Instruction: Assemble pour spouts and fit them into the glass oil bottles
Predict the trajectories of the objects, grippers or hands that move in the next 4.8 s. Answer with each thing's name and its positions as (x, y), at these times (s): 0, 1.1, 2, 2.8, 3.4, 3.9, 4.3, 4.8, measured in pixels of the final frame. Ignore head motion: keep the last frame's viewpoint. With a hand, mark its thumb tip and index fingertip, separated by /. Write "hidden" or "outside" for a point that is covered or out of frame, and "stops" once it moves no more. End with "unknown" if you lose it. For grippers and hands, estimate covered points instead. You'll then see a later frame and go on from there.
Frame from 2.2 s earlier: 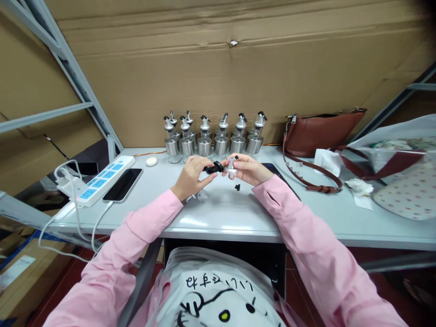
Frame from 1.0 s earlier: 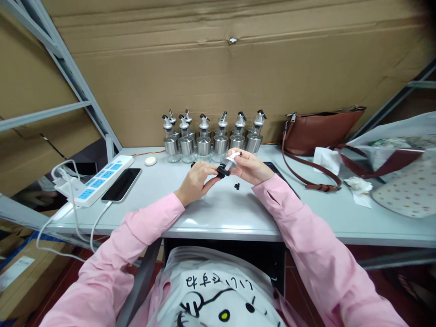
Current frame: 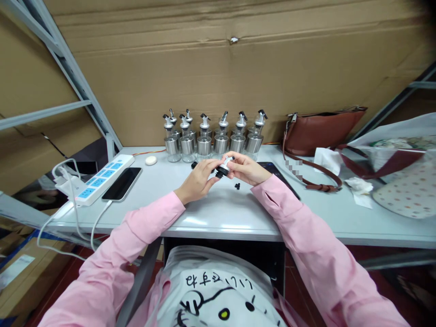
silver pour spout: (225, 164) (226, 165) (219, 163) hidden hidden hidden hidden (217, 160)
left hand: (219, 179)/(225, 162) (217, 177)/(221, 161) (217, 175)/(217, 161) (214, 178)/(210, 180) (215, 181)/(208, 183) (214, 183)/(207, 185) (214, 182)/(206, 184) (213, 174)/(209, 172)
right hand: (227, 165)/(223, 161) (229, 168)/(224, 161) (220, 176)/(223, 165) (217, 181)/(219, 169) (219, 182)/(222, 171) (219, 182)/(223, 172) (219, 181)/(224, 172) (222, 174)/(223, 162)

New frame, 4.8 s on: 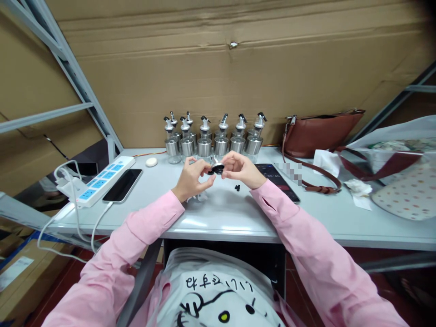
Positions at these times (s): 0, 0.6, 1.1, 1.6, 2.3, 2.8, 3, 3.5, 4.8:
black spout stopper base: (217, 169) (213, 169) (212, 170) (214, 172) (217, 177) (221, 181) (221, 182) (222, 181) (218, 178)
silver pour spout: (217, 162) (216, 162) (213, 163) (217, 165) (220, 169) (225, 173) (226, 173) (226, 173) (222, 171)
small black spout lever cap: hidden hidden (233, 166) (230, 178) (227, 167) (227, 162) (226, 163) (226, 164) (223, 162)
left hand: (213, 176)/(209, 174) (214, 173)/(213, 163) (211, 177)/(212, 166) (213, 177)/(217, 167) (213, 181)/(223, 174) (217, 185)/(228, 176) (217, 185)/(229, 176) (217, 185)/(228, 176) (214, 182)/(222, 174)
right hand: (222, 176)/(223, 164) (224, 164)/(220, 163) (239, 170)/(232, 166) (234, 175)/(228, 177) (229, 163)/(232, 165) (232, 160)/(230, 158) (229, 159)/(227, 160) (228, 160)/(226, 161) (225, 162)/(222, 160)

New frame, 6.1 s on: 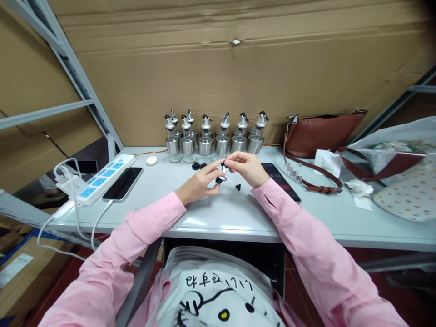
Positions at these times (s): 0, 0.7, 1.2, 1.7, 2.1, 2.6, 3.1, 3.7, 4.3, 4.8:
right hand: (224, 163)/(226, 162) (228, 166)/(223, 164) (232, 167)/(225, 164) (232, 173)/(222, 171) (228, 173)/(223, 172) (226, 170)/(223, 169) (226, 166)/(221, 170) (230, 178)/(220, 176) stops

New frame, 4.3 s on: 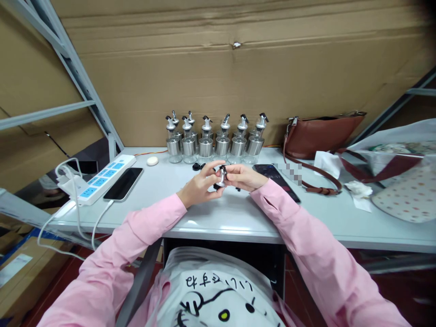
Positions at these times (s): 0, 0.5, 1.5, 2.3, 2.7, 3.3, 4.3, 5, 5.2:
black spout stopper base: (217, 186) (218, 186) (218, 186) (248, 161) hidden hidden hidden (236, 143) (236, 152)
silver pour spout: (221, 179) (222, 179) (222, 180) (249, 156) (270, 121) (279, 112) (247, 170) (244, 141) (242, 148)
small black spout lever cap: (223, 169) (224, 169) (226, 171) hidden hidden hidden hidden (258, 136) (252, 137)
glass oil bottle with steel sleeve: hidden hidden hidden hidden hidden (266, 133) (229, 190) (226, 190) (225, 191)
left hand: (222, 188)/(219, 185) (223, 187)/(222, 184) (223, 187)/(223, 169) (215, 171)/(214, 158) (209, 163)/(206, 155) (209, 167)/(210, 162) (229, 207)/(233, 173) (228, 205)/(234, 180) (226, 206)/(234, 179)
right hand: (227, 178)/(217, 176) (229, 177)/(220, 176) (228, 182)/(218, 178) (244, 142)/(247, 153) (270, 124)/(264, 118) (274, 117)/(274, 113) (237, 173)/(234, 167) (244, 137)/(245, 138) (248, 135)/(248, 125)

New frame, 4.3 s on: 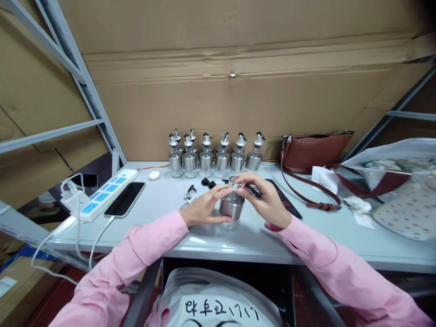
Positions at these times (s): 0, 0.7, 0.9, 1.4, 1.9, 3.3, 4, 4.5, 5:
black spout stopper base: hidden (236, 162) (237, 170) (235, 179) (234, 183) (284, 132) hidden hidden hidden
silver pour spout: (248, 187) (244, 160) (242, 166) (237, 170) (236, 174) (288, 123) (256, 139) stops
small black spout lever cap: hidden (256, 156) (251, 157) (238, 159) (240, 163) (295, 113) (259, 132) stops
glass oil bottle with steel sleeve: (231, 207) (227, 207) (226, 207) (224, 212) (225, 213) (263, 161) (252, 162) stops
left hand: (232, 224)/(234, 190) (230, 221)/(236, 196) (229, 222)/(235, 196) (225, 222)/(232, 194) (225, 222)/(232, 194) (219, 200)/(222, 183) (169, 145)/(165, 138) (184, 163)/(173, 149) (174, 156)/(163, 148)
right hand: (238, 190)/(235, 184) (243, 156)/(245, 157) (247, 155)/(246, 145) (241, 157)/(236, 157) (248, 164)/(235, 158) (279, 134)/(271, 132) (251, 143)/(254, 147) (247, 147)/(256, 142) (254, 140)/(264, 127)

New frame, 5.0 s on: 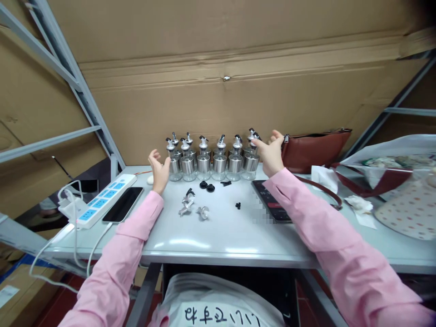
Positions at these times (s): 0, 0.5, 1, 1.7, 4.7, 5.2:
black spout stopper base: (190, 193) (190, 193) (193, 190) (195, 190) (199, 193) hidden
silver pour spout: (188, 201) (188, 201) (188, 201) (188, 201) (188, 201) (198, 205)
left hand: (171, 160)/(160, 153) (191, 186)/(191, 187) (192, 185)/(196, 185) (193, 185)/(193, 189) (199, 191)/(199, 196) (198, 203)/(203, 199)
right hand: (249, 142)/(259, 129) (229, 187)/(229, 190) (233, 186)/(232, 189) (234, 185)/(231, 188) unknown

